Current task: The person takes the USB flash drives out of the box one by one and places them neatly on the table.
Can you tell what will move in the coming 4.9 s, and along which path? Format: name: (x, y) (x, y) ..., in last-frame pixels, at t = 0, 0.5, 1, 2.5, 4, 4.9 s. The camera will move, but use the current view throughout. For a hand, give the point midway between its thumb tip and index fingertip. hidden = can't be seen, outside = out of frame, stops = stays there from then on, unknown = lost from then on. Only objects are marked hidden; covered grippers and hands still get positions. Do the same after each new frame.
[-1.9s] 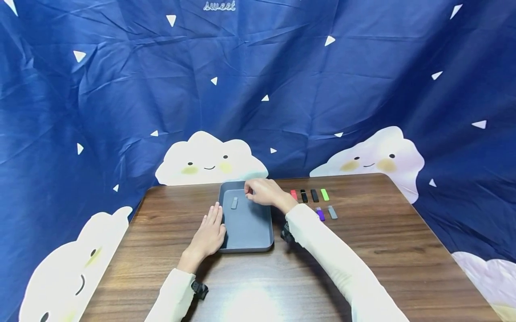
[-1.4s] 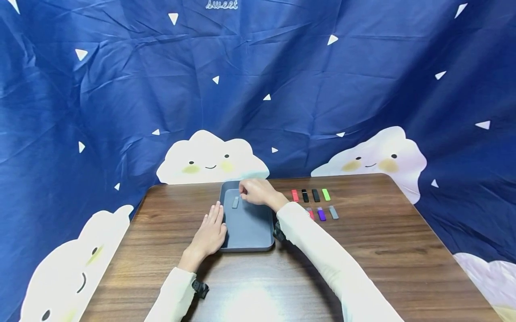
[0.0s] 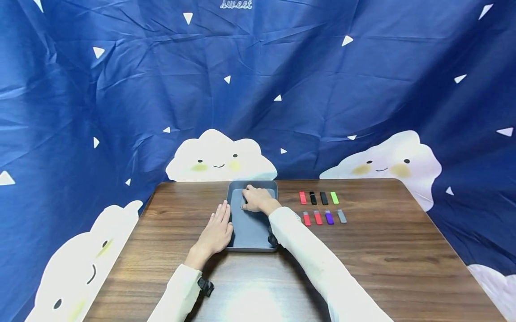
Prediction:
gray USB flash drive: (244, 201) (245, 203) (246, 203) (248, 203) (261, 203) (276, 201)
right hand: (248, 200) (251, 204) (251, 204) (253, 204) (266, 203) (281, 201)

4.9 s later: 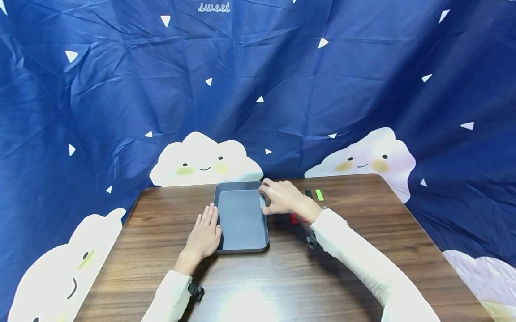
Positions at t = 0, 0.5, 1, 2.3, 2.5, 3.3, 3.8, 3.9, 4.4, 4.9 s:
gray USB flash drive: (262, 201) (272, 201) (282, 201) (303, 197) (307, 197) (323, 198) (330, 202) (332, 202) (337, 205) (340, 209)
right hand: (267, 201) (276, 200) (287, 200) (308, 198) (312, 197) (327, 199) (334, 202) (336, 203) (341, 206) (345, 208)

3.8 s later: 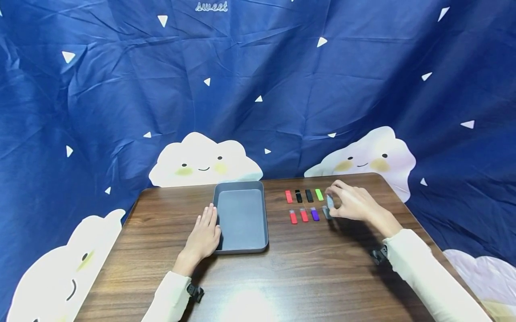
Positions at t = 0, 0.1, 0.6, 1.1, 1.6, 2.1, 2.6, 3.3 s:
gray USB flash drive: (330, 202) (331, 202) (336, 205) (340, 209) stops
right hand: (334, 202) (335, 203) (340, 206) stops

